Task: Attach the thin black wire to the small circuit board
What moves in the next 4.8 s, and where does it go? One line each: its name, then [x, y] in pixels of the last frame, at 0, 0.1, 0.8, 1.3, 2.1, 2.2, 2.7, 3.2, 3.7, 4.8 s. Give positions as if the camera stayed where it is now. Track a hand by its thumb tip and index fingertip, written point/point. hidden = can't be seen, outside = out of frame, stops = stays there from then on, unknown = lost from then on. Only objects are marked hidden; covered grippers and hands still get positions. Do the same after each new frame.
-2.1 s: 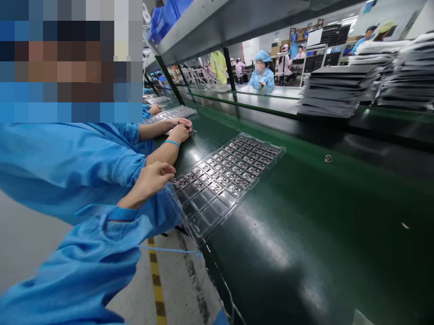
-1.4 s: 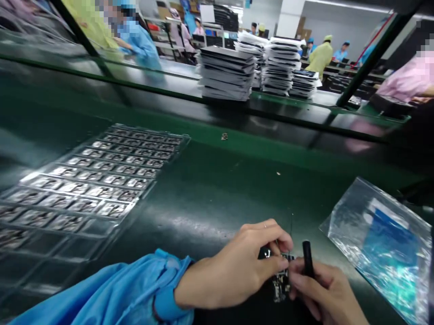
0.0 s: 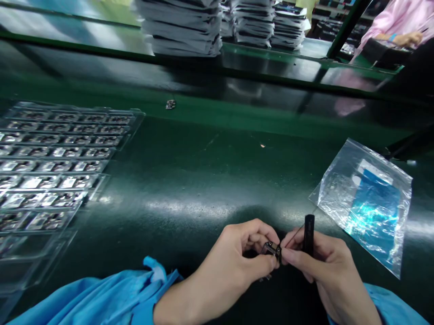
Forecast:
small black circuit board: [272, 252] [272, 252] [270, 256] [272, 270] [275, 267] [276, 267] [274, 270] [277, 276] [278, 276] [264, 262]
thin black wire: [304, 223] [318, 223] [328, 230] [294, 208] [278, 199] [275, 199] [276, 198] [283, 200] [277, 203] [272, 195]
black tweezers: [309, 237] [311, 245] [308, 249] [307, 235] [299, 247] [299, 249] [298, 249] [298, 245] [301, 244] [327, 247]
left hand: [282, 263]/[281, 253] [283, 265]/[281, 253] [288, 271]/[286, 260] [283, 247]/[287, 267] [274, 235]/[278, 253] [274, 235]/[274, 253] [276, 236]/[275, 255] [278, 243]/[275, 266] [281, 243]/[278, 263] [269, 234]/[267, 253]
right hand: [281, 248]/[283, 256] [282, 250]/[283, 261] [281, 251]/[281, 259] [283, 240]/[286, 255] [274, 258]/[278, 275] [274, 260]/[281, 278] [273, 262]/[280, 279] [279, 259]/[283, 278] [280, 258]/[285, 277] [303, 248]/[294, 263]

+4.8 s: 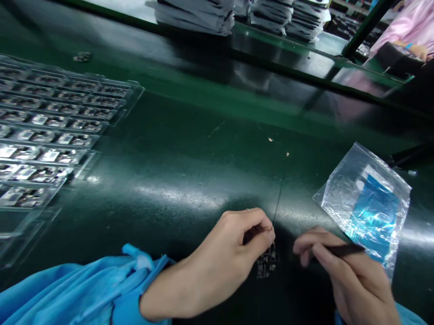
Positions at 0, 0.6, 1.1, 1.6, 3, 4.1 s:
small black circuit board: [267, 260] [276, 265] [273, 264] [273, 264] [273, 270] [273, 270]
thin black wire: [279, 192] [295, 204] [292, 204] [291, 204] stops
black tweezers: [336, 251] [352, 262] [346, 253] [346, 254] [330, 249] [330, 248]
left hand: [273, 232]/[270, 252] [283, 236]/[286, 256] stops
right hand: [308, 249]/[299, 264] [315, 256]/[312, 250] [313, 245]/[313, 239] [313, 243]/[313, 242] [313, 244]/[308, 243] [312, 243]/[308, 244]

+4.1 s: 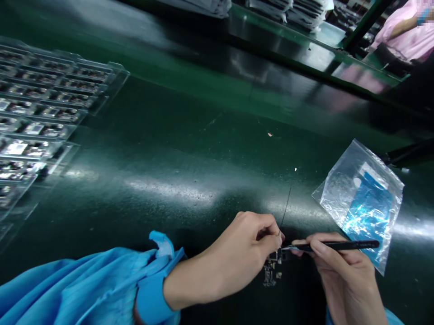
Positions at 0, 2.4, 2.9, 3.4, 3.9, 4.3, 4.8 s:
small black circuit board: [273, 269] [272, 267] [272, 267] [274, 268] [272, 272] [281, 253] [276, 276]
black tweezers: [330, 246] hidden hidden hidden [306, 246] [304, 262] [308, 243]
left hand: [283, 237]/[285, 254] [286, 236]/[284, 255] [284, 236]/[281, 256] [284, 237]/[283, 256] [280, 239]/[279, 262] [278, 245]/[273, 268] [284, 242]/[283, 266]

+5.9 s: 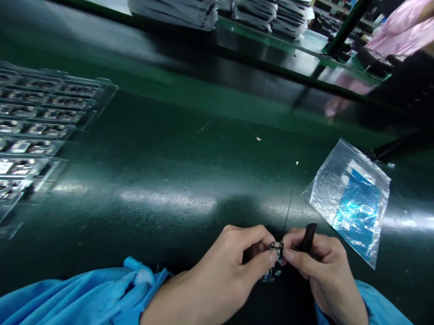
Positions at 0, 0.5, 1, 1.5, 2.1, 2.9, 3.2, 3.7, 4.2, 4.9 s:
small black circuit board: [273, 261] [272, 260] [273, 261] [273, 251] [272, 261] [273, 251] [273, 250] [274, 251] [274, 261] [274, 268]
thin black wire: [290, 203] [286, 201] [285, 202] [296, 204] [282, 201] [289, 202] [289, 202] [300, 211] [288, 199] [294, 204]
black tweezers: [307, 241] [304, 239] [305, 235] [296, 250] [303, 239] [304, 251] [302, 256] [303, 251] [307, 236] [305, 241]
left hand: [278, 250]/[272, 273] [276, 247]/[275, 268] [279, 251]/[279, 270] [267, 254]/[273, 269] [279, 252]/[279, 269] [273, 251]/[273, 272] [274, 251]/[273, 276] [272, 252]/[271, 276] [279, 248]/[284, 261] [282, 258]/[283, 274]
right hand: [281, 249]/[284, 263] [281, 252]/[285, 260] [282, 251]/[282, 254] [280, 251]/[285, 269] [281, 252]/[281, 258] [279, 249]/[278, 264] [280, 251]/[278, 264] [279, 252]/[281, 270] [283, 249]/[282, 258] [281, 256]/[284, 266]

